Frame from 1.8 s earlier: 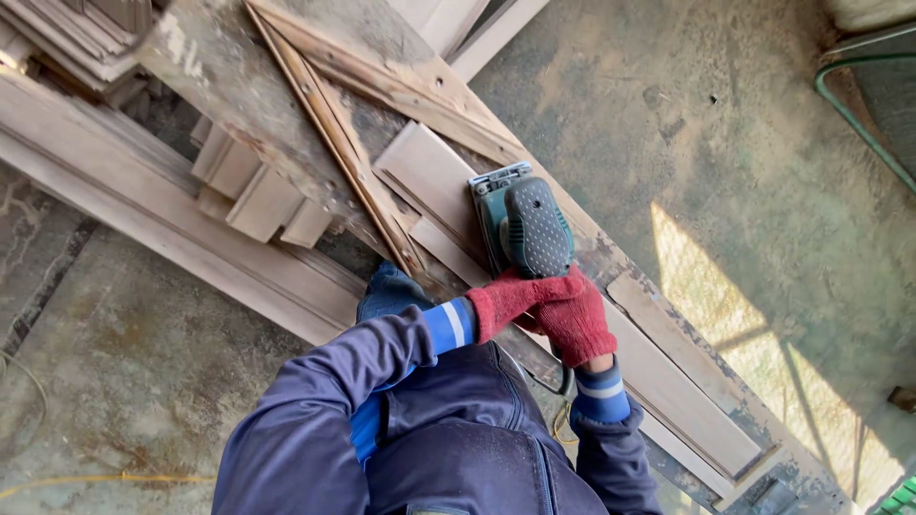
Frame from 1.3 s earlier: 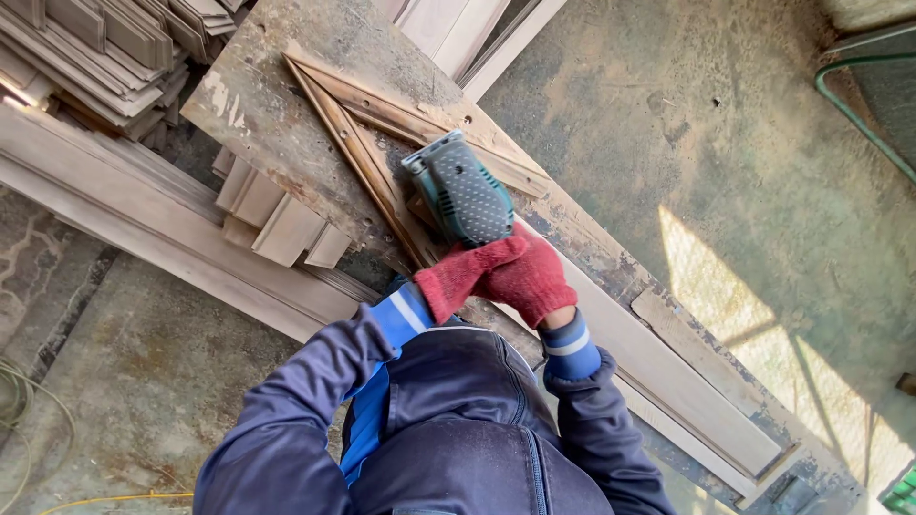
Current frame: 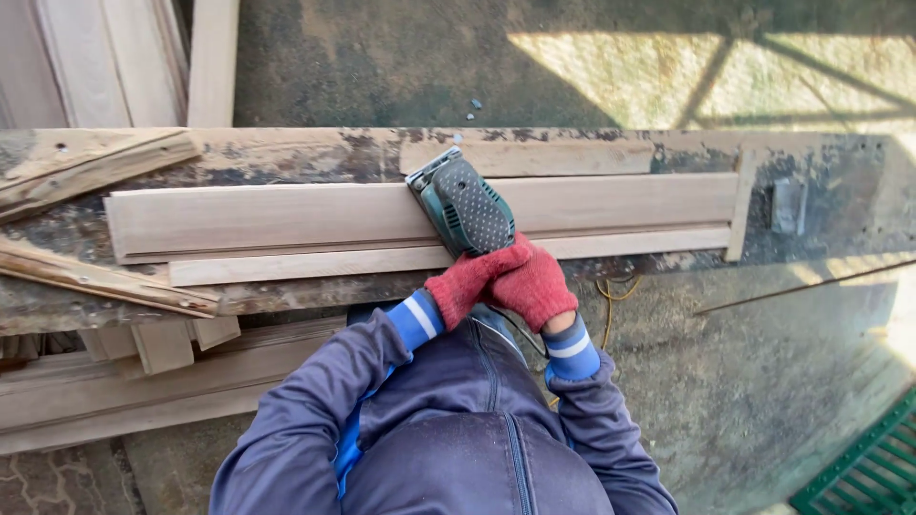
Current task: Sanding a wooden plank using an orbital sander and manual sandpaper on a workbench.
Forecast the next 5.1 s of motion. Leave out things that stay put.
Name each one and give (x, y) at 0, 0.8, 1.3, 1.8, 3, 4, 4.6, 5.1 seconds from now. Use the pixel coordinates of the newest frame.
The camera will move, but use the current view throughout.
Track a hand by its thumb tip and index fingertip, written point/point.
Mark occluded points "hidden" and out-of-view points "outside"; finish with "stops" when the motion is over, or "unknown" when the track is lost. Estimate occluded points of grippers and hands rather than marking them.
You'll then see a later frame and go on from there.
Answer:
green orbital sander: (464, 209) (613, 222) (722, 219) (872, 238) (866, 165) stops
blue-grey sandpaper piece: (786, 205) (786, 205) (786, 205) (786, 205) (673, 196) (658, 152) (659, 161) (621, 181)
left hand: (536, 253)/(518, 250) (683, 271)/(647, 271) (781, 280)/(738, 281) (592, 227)/(587, 213) (404, 190)/(377, 149) (400, 172)/(373, 128) stops
right hand: (502, 255)/(502, 247) (644, 264)/(641, 259) (734, 269)/(730, 267) (844, 266)/(854, 269) (634, 211)/(649, 187) (622, 178)/(634, 162) (610, 180)/(638, 160) (578, 189)/(609, 173)

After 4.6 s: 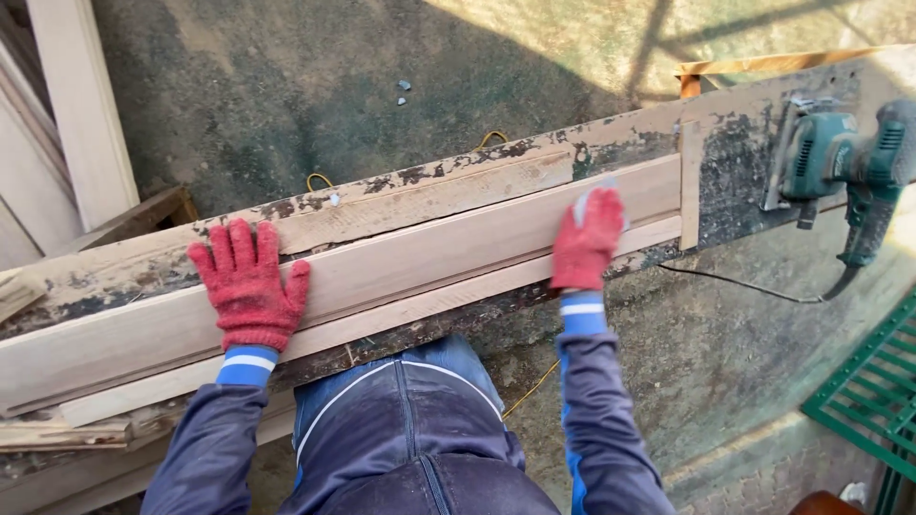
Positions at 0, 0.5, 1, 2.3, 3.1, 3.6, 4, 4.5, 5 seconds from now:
blue-grey sandpaper piece: (595, 202) (556, 229) (629, 217) (504, 263) (473, 258) (506, 223) (589, 212) (432, 242) (339, 265)
left hand: (310, 265)/(269, 226) (309, 265)/(270, 225) (301, 266)/(262, 225) (300, 263)/(260, 223) (299, 261)/(257, 222) (299, 261)/(257, 223) (300, 260)/(256, 220) (276, 259)/(235, 226) (277, 252)/(241, 216)
right hand: (550, 215)/(579, 190) (517, 228)/(547, 210) (597, 228)/(611, 205) (510, 270)/(522, 238) (455, 278)/(485, 240) (468, 247)/(507, 207) (551, 227)/(584, 199) (411, 277)/(419, 229) (335, 296)/(329, 252)

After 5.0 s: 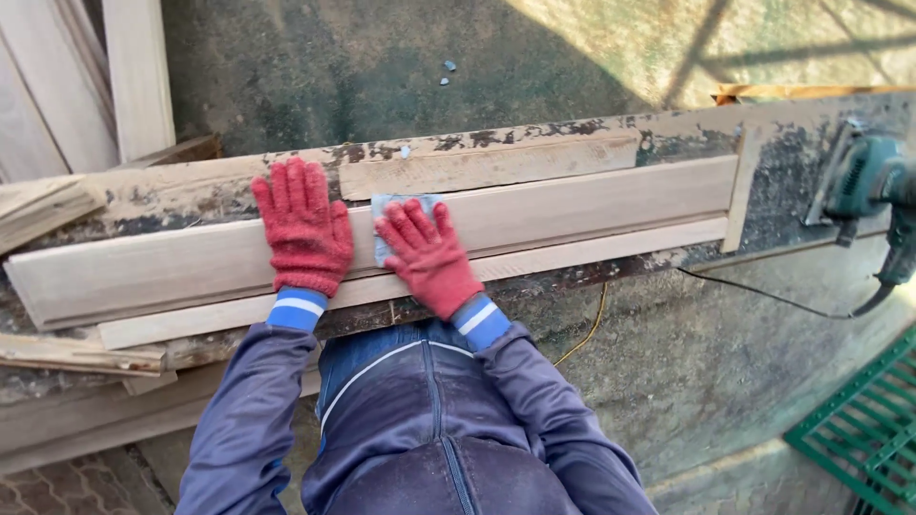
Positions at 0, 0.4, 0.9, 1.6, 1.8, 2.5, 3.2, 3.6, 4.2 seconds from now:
blue-grey sandpaper piece: (404, 226) (646, 207) (711, 190) (653, 182) (597, 193) (695, 172) (568, 205) (571, 200) (599, 195)
left hand: (343, 207)/(316, 164) (335, 202)/(311, 162) (513, 189)/(490, 151) stops
right hand: (391, 259)/(391, 213) (609, 213)/(645, 188) (665, 200)/(698, 170) (617, 200)/(646, 166) (581, 211)/(590, 175) (650, 185)/(679, 155) (559, 224)/(562, 190) (562, 218)/(569, 184) (586, 219)/(588, 185)

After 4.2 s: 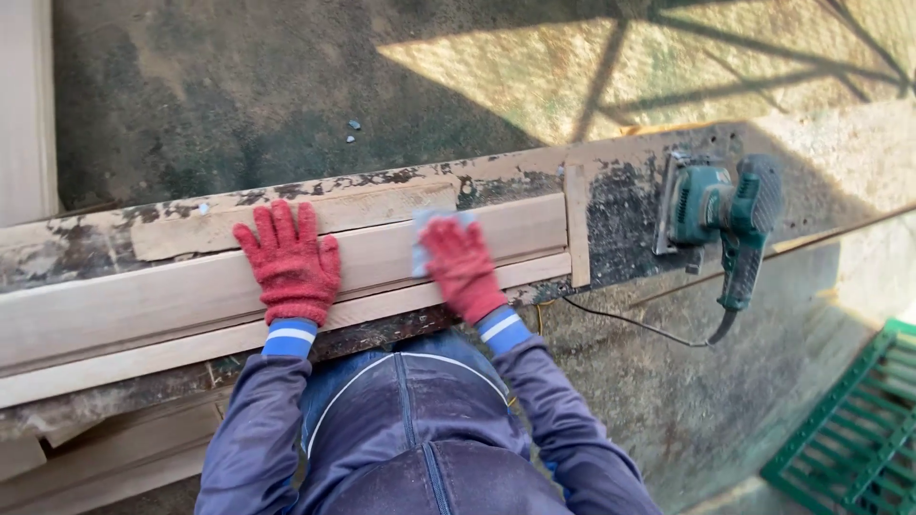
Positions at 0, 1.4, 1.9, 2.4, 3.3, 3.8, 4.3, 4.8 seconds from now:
blue-grey sandpaper piece: (438, 237) (503, 241) (224, 287) (284, 283) outside outside outside outside
left hand: (334, 241)/(307, 205) (186, 284)/(118, 274) (148, 314)/(81, 314) (143, 321)/(90, 313) outside outside outside outside
right hand: (430, 262)/(424, 229) (486, 270)/(481, 237) (238, 330)/(212, 299) (287, 321)/(274, 291) outside outside outside outside

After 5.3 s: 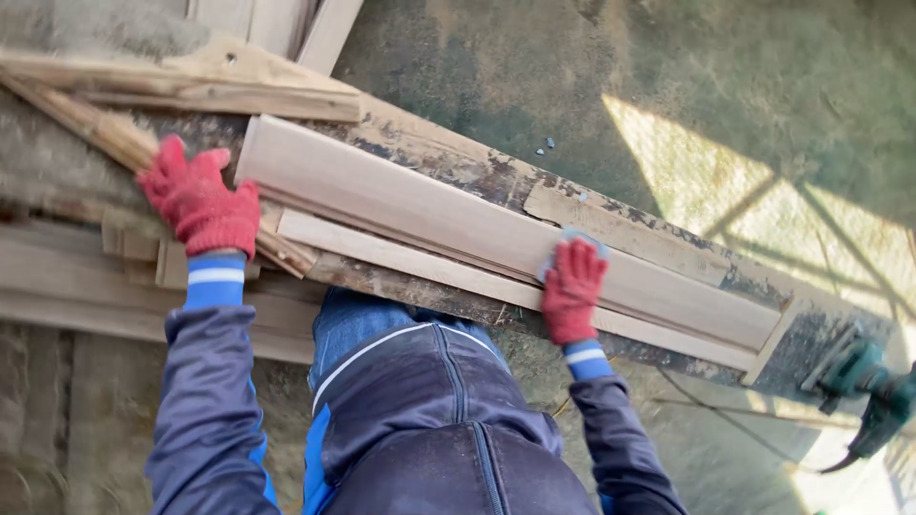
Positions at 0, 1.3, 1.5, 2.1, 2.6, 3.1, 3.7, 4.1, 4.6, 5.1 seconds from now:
blue-grey sandpaper piece: (571, 253) (442, 264) (283, 227) (238, 223) (363, 254) (293, 233) (352, 242) (514, 273) (534, 214) (303, 164)
pale grooved wooden plank: (512, 243) (567, 267) (553, 264) (549, 271) (522, 262) (530, 261) (536, 256) (547, 253) (517, 247) (520, 252)
left hand: (251, 184)/(230, 164) (301, 126)/(333, 112) (286, 116)/(322, 106) (277, 124)/(318, 132) (278, 168)/(274, 173) (288, 168)/(278, 174) (299, 166)/(279, 179) (316, 178)/(306, 162) (402, 273)/(378, 221) (389, 271)/(375, 217)
right hand: (547, 272)/(555, 240) (437, 265)/(433, 267) (312, 226)/(291, 228) (251, 210)/(251, 220) (357, 254)/(366, 255) (305, 230)/(300, 231) (367, 237)/(362, 243) (511, 274)/(508, 271) (525, 220)/(523, 217) (308, 170)/(297, 162)

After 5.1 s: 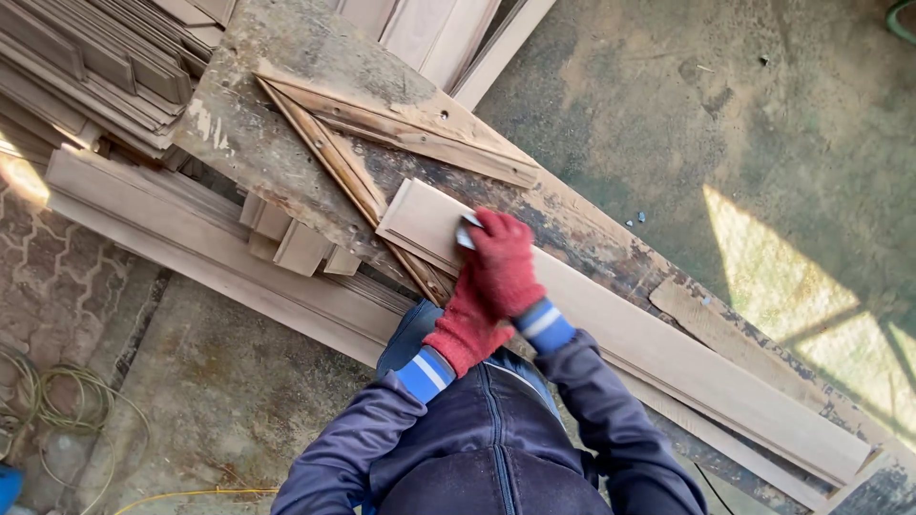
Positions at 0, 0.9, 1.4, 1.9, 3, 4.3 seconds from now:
blue-grey sandpaper piece: (468, 232) (476, 205) (531, 165) (528, 221) (594, 298) (685, 377)
pale grooved wooden plank: (613, 323) (602, 304) (589, 306) (600, 308) (593, 294) (600, 305)
left hand: (513, 333)/(509, 282) (503, 331)/(514, 284) (498, 338)/(518, 287) (495, 338)/(516, 287) (500, 328)/(516, 279) (494, 300)/(495, 261)
right hand: (470, 237)/(464, 229) (469, 219)/(466, 200) (527, 176)/(521, 164) (523, 228)/(523, 225) (584, 299)/(585, 295) (683, 382)/(681, 375)

